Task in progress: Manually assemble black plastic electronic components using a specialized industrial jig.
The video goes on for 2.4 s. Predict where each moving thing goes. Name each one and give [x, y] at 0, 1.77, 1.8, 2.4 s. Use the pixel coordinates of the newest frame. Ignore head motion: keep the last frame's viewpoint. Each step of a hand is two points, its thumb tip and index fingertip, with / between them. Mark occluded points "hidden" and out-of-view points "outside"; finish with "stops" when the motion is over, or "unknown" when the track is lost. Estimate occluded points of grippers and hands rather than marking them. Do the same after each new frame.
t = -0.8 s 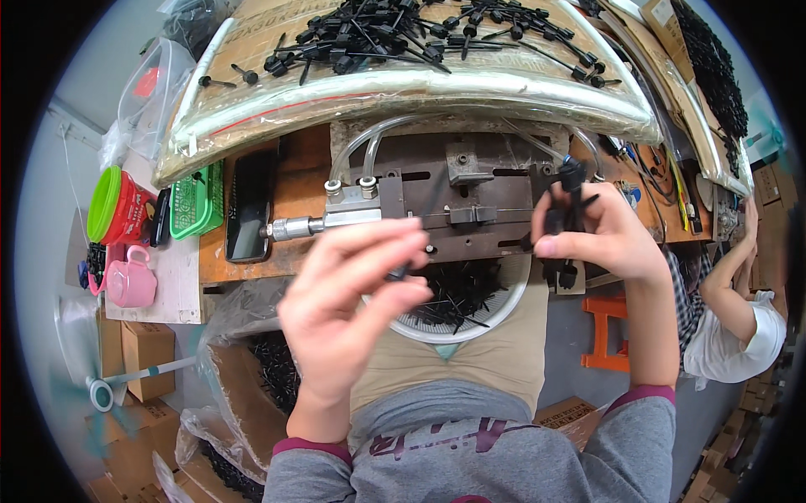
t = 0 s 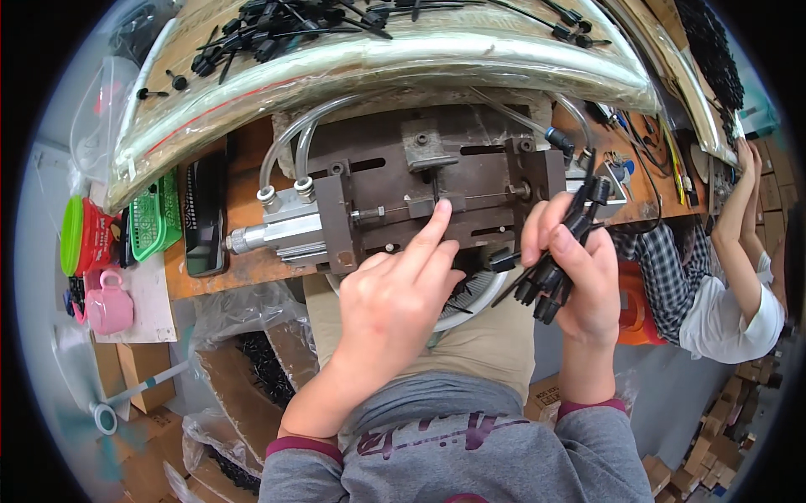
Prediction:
bunch of black plastic components: [559, 255] [537, 272] [534, 275] [546, 267]
black plastic stem component: [437, 192] [439, 209] [439, 209] hidden
black plastic stem component: hidden [512, 281] [511, 284] [438, 203]
left hand: [451, 280]/[448, 253] [468, 316]/[487, 282] [470, 319]/[491, 288] [445, 282]/[447, 259]
right hand: [553, 235]/[543, 233] [539, 232]/[522, 261] [535, 232]/[517, 261] [558, 225]/[543, 259]

